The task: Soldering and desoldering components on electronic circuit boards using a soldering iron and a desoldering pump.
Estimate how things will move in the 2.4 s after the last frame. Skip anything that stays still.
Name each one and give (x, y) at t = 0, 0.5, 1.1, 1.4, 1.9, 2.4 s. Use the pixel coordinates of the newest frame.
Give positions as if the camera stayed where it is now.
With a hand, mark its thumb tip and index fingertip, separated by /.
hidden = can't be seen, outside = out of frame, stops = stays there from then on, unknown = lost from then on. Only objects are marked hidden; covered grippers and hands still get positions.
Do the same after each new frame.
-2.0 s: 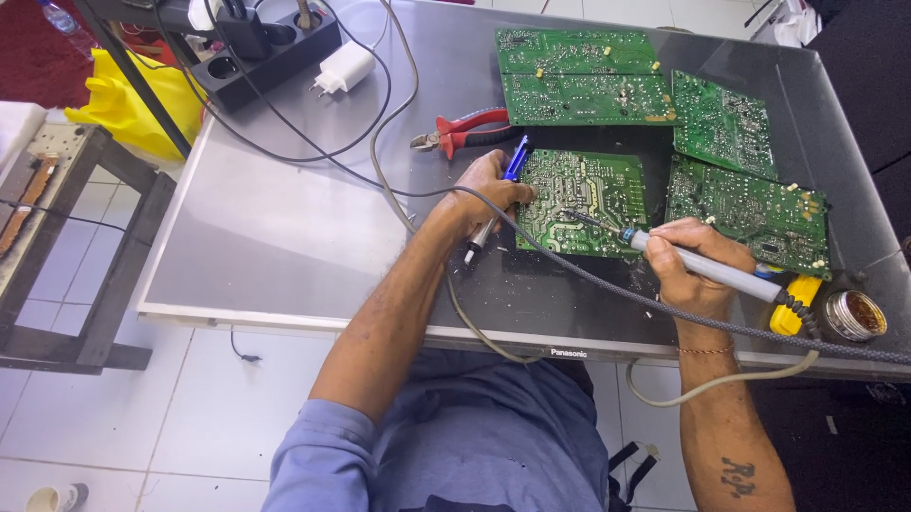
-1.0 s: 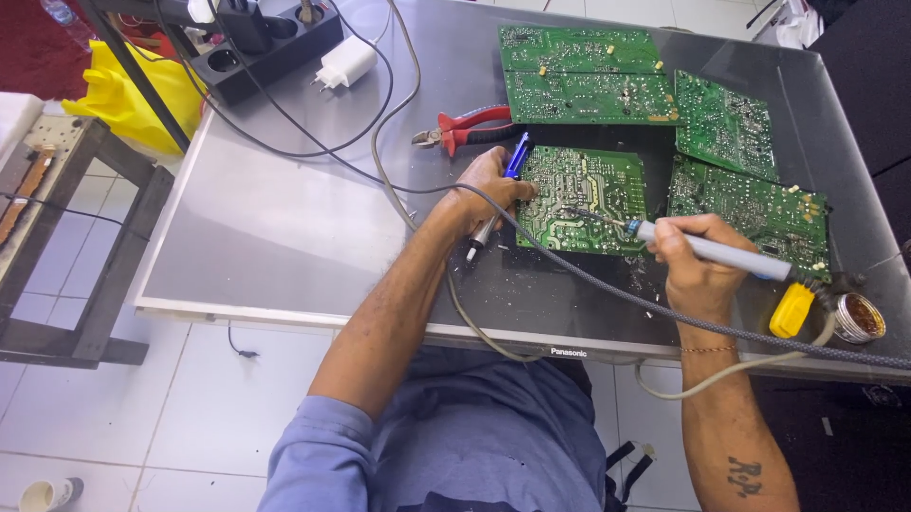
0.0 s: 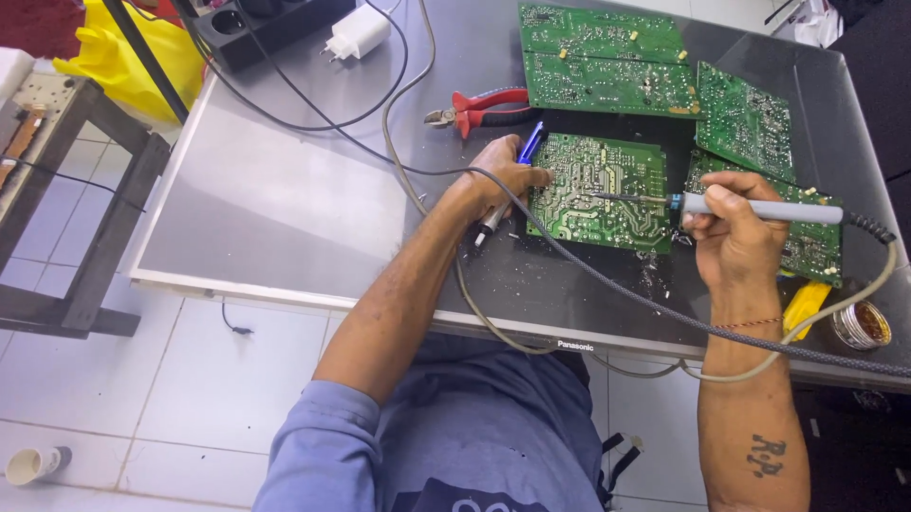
grey-handled soldering iron: (743, 209) (765, 209) (771, 215) (782, 215) (905, 376) outside
left hand: (554, 178)/(528, 165) (552, 175)/(532, 161) (541, 180)/(517, 170) (505, 183)/(501, 173) (520, 207)/(500, 182) (511, 251)/(493, 185)
right hand: (709, 190)/(711, 191) (721, 192)/(725, 187) (731, 188)/(734, 195) (749, 193)/(750, 194) (903, 347)/outside outside

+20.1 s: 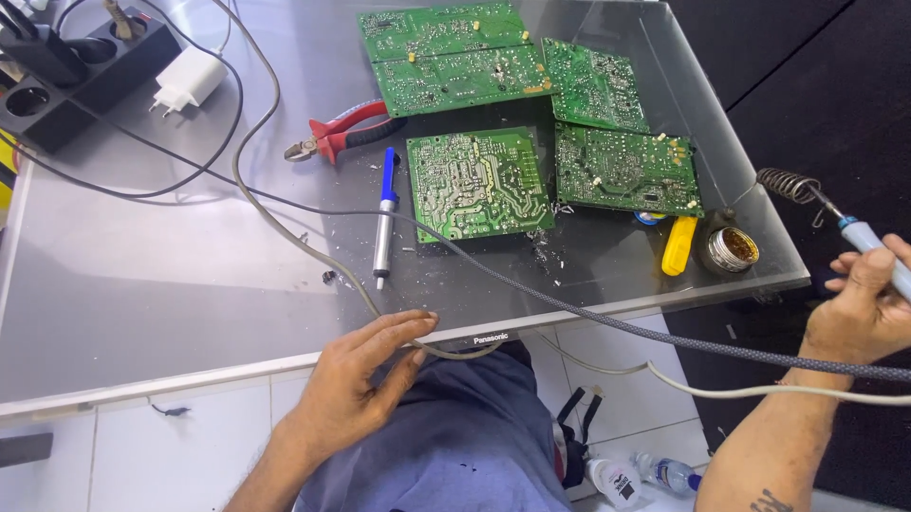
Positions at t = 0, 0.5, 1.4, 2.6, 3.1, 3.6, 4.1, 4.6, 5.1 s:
grey-handled soldering iron: (880, 255) (882, 259) (685, 262) (610, 191) (611, 179) (615, 193) (608, 179) stops
blue and silver desoldering pump: (386, 213) (386, 213) (386, 213) (382, 151) (388, 141) (390, 143) (386, 138) (384, 135) (402, 128)
left hand: (423, 357)/(436, 325) (418, 356)/(432, 326) (420, 250)/(435, 223) (392, 191)/(383, 173) (414, 140)/(406, 143) (412, 120)/(408, 125) (397, 116)/(399, 118) (356, 75)/(403, 120) (382, 67)/(402, 86)
right hand: (889, 250)/(886, 238) (894, 256)/(888, 243) (664, 252)/(668, 223) (567, 181)/(557, 178) (569, 166)/(561, 164) (568, 176)/(558, 179) (557, 170)/(563, 176) stops

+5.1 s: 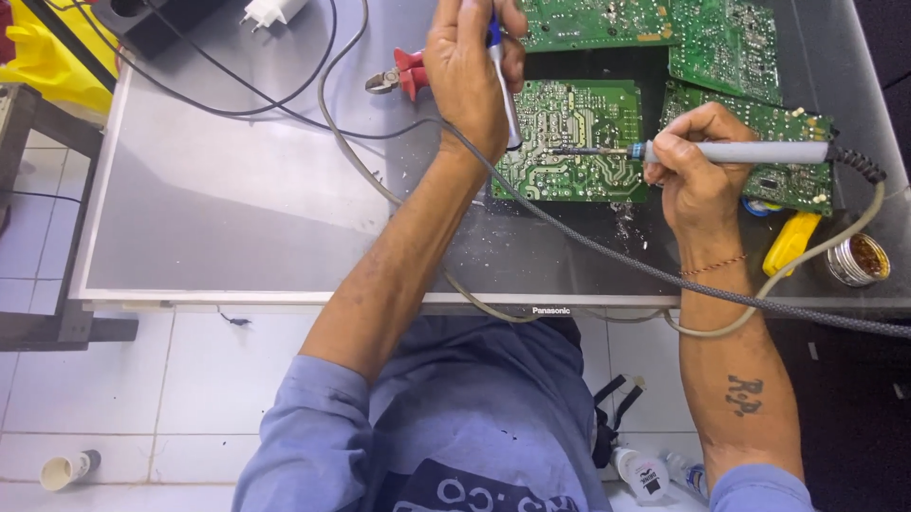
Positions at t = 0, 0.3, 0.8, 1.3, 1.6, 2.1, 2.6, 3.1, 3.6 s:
grey-handled soldering iron: (719, 152) (714, 153) (709, 153) (704, 158) (701, 157) (698, 159) (689, 152) (691, 126) (685, 134)
blue and silver desoldering pump: (497, 64) (487, 68) (483, 78) (480, 81) (475, 79) (476, 82) (464, 79) (460, 72) (454, 74)
left hand: outside/(505, 13) (494, 29)/(479, 11) (497, 52)/(479, 45) (498, 55)/(478, 51) (495, 53)/(474, 51) (492, 54)/(474, 50) (476, 47)/(460, 45) (468, 43)/(454, 46) (463, 43)/(449, 48)
right hand: (660, 134)/(666, 139) (653, 134)/(653, 142) (648, 140)/(648, 147) (642, 144)/(641, 154) (640, 146)/(638, 154) (637, 146)/(637, 151) (628, 136)/(630, 136) (629, 120)/(629, 128) (626, 127)/(624, 132)

